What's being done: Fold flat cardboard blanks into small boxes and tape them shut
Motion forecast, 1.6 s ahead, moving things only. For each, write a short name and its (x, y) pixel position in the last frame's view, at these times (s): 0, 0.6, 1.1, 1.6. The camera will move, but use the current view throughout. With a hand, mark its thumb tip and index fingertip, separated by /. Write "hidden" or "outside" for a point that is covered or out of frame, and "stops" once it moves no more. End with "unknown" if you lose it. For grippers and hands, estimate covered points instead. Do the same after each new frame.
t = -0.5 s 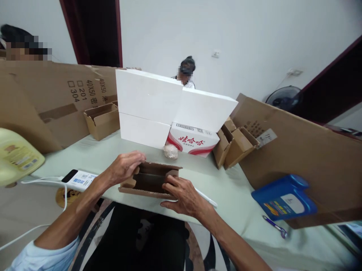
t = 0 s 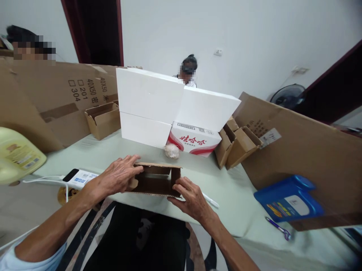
left hand: (125, 177)/(139, 173) (123, 190)/(127, 175) (133, 184)/(125, 163) (136, 186)/(133, 163)
right hand: (168, 195)/(173, 192) (175, 194)/(182, 190) (182, 188)/(188, 184) (180, 189)/(194, 173)

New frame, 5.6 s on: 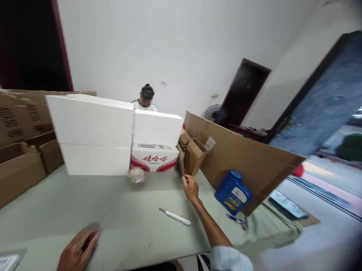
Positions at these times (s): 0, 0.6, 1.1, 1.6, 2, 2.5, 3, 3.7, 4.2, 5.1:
small brown cardboard box: (20, 172) (20, 172) (20, 172) outside (32, 190) (129, 221) (128, 224) (126, 235) (124, 214) (124, 211)
white utility knife: (176, 217) (176, 217) (176, 217) (176, 217) (176, 217) (176, 217) (176, 217) (176, 217) (176, 217) (142, 207)
strip of clear tape: hidden hidden hidden hidden hidden hidden hidden (120, 228) (115, 207) (113, 202)
left hand: (98, 236)/(97, 235) (97, 231)/(98, 235) (81, 187)/(78, 183) outside outside (83, 242)/(91, 247) (64, 239)/(82, 212) outside/(72, 212) (79, 255)/(79, 204) (87, 249)/(67, 233)
right hand: (182, 175)/(182, 177) (175, 215)/(175, 217) unknown

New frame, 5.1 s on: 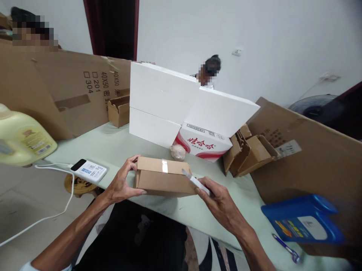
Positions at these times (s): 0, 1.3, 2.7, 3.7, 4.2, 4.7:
small brown cardboard box: (165, 177) (163, 178) (163, 180) (164, 182) (164, 183) (161, 184)
white utility knife: (197, 183) (179, 177) (211, 199) stops
left hand: (145, 189)/(136, 173) (143, 192)/(136, 173) (154, 179)/(158, 173) (162, 171)/(160, 179) (160, 172)/(162, 175) (155, 172)/(157, 173)
right hand: (196, 185)/(195, 190) (182, 176)/(188, 183) (178, 176)/(174, 179) (174, 178)/(171, 181) (174, 179)/(170, 182) (174, 184)/(171, 185)

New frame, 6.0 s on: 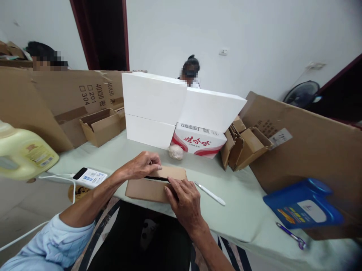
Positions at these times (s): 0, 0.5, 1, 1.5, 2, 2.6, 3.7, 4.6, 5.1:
small brown cardboard box: (156, 184) (158, 184) (157, 186) (159, 184) (158, 184) (156, 182) (158, 178) (163, 187) (165, 183)
strip of clear tape: (161, 166) (162, 153) (175, 136) (190, 128) (180, 146) (180, 153) hidden hidden hidden
left hand: (161, 166)/(157, 170) (165, 155)/(158, 157) (176, 137)/(171, 139) (191, 127)/(190, 130) (180, 146)/(178, 149) (178, 156)/(177, 155) (135, 171)/(137, 176) (145, 192)/(151, 170) (131, 207)/(138, 168)
right hand: (168, 185)/(166, 177) (169, 188)/(167, 181) (170, 191)/(167, 183) (171, 190)/(170, 182) (169, 189)/(168, 182) (167, 188)/(166, 181) (171, 178)/(169, 171) (173, 209)/(169, 203) (189, 198)/(193, 184)

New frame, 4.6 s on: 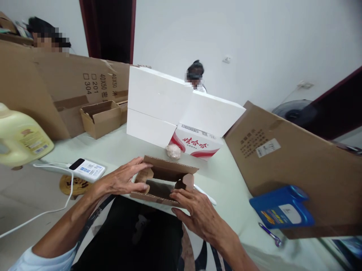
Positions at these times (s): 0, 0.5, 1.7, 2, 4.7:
small brown cardboard box: (164, 183) (169, 180) (200, 176) (265, 178) (223, 152)
left hand: (146, 187)/(152, 167) (133, 200)/(141, 163) (149, 160)/(141, 149) (138, 174)/(135, 172) (188, 182)/(173, 188)
right hand: (173, 204)/(169, 199) (188, 195)/(193, 183) (212, 204)/(208, 196) (253, 198)/(245, 204) (204, 188)/(203, 190)

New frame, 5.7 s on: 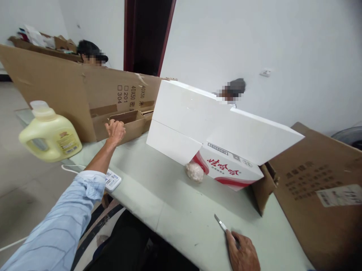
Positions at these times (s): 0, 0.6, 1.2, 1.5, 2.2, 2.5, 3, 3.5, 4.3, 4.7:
small brown cardboard box: (127, 126) (156, 171) (185, 210) (182, 210) (185, 208) (186, 208) (181, 208) (181, 208) (184, 212) (187, 225)
left hand: (126, 128)/(125, 127) (141, 175)/(142, 179) (157, 210)/(160, 216) (153, 206)/(163, 198) (147, 188)/(152, 179) (153, 191)/(160, 181) (149, 185)/(155, 177) (146, 187)/(155, 182) (154, 210)/(164, 196) (152, 225)/(166, 204)
right hand: (228, 232)/(229, 235) (228, 234)/(229, 237) (219, 240)/(229, 220) (199, 233)/(202, 225) (212, 235)/(214, 242) (209, 236)/(210, 229) (205, 237)/(203, 233) (206, 237)/(202, 238) (207, 237)/(208, 230) (212, 252)/(212, 244)

